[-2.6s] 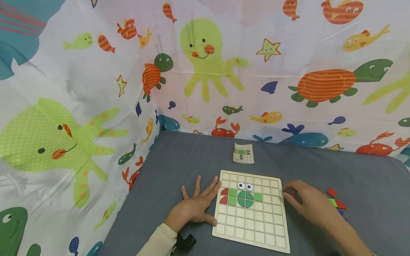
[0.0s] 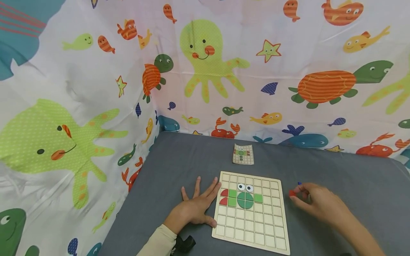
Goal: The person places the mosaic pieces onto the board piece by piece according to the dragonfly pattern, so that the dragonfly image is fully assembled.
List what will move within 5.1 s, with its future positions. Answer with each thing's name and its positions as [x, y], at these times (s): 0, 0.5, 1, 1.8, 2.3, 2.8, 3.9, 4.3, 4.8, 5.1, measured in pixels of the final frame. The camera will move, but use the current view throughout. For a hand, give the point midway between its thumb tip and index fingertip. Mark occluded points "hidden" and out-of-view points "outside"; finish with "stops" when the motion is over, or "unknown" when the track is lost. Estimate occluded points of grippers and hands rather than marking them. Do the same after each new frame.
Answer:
red quarter-circle tile: [292, 193] [271, 199] [267, 199] stops
green square tile: [331, 204] [331, 204] [331, 204] [331, 204] [331, 204] hidden [330, 204] [330, 203] [327, 200] [318, 197]
right hand: [292, 196] [273, 201] [268, 200] [267, 202] [274, 200] [307, 198] [334, 207] [333, 207] [330, 204] [320, 200]

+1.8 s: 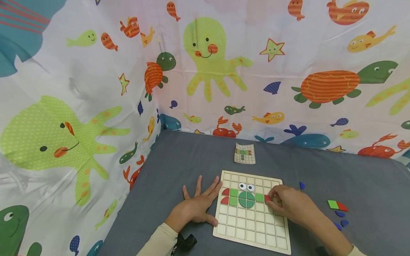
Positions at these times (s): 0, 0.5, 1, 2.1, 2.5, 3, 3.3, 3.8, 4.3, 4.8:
green square tile: [333, 204] [333, 204] hidden [332, 204] [331, 204] [329, 200] [320, 197] [283, 201] [263, 206] [260, 207]
right hand: [268, 201] [276, 200] [308, 198] [335, 207] [335, 207] [331, 205] [322, 201] [285, 202] [266, 207] [262, 208]

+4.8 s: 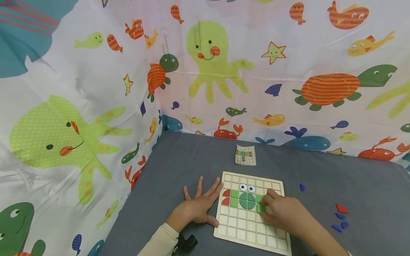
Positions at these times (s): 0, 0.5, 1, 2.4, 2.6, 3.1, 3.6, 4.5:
red quarter-circle tile: [341, 209] [341, 209] [341, 209] [341, 209] [342, 207] [341, 207] [339, 207] [310, 204]
right hand: [262, 209] [262, 208] [262, 209] [330, 206] [338, 208] [344, 213] [341, 213] [309, 206]

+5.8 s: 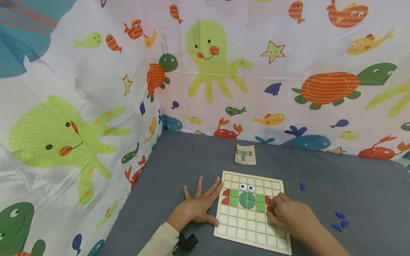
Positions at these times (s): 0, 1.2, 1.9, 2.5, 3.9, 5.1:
blue semicircle tile: [345, 223] [345, 223] [345, 223] [345, 222] [267, 207] [245, 213]
right hand: [271, 211] [278, 207] [334, 206] [346, 226] [268, 208] [247, 213]

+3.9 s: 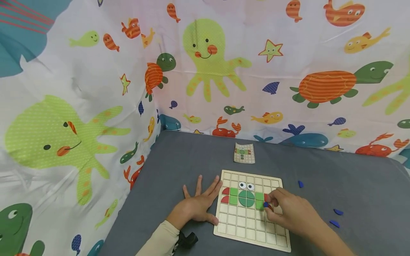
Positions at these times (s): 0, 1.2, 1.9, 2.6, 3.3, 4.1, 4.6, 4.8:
blue semicircle tile: [266, 205] [244, 211] stops
right hand: [267, 206] [246, 211] [244, 211] [248, 211] [283, 210] [304, 188] [300, 184] [299, 184]

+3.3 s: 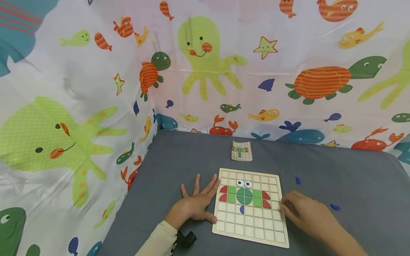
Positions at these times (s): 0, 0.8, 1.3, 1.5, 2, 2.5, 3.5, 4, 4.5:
blue semicircle tile: [298, 181] [298, 181] [298, 180] [298, 180] [289, 188] [270, 199] [249, 210] stops
right hand: [280, 206] [301, 184] [297, 181] [296, 181] [288, 188] [269, 199] [248, 210] stops

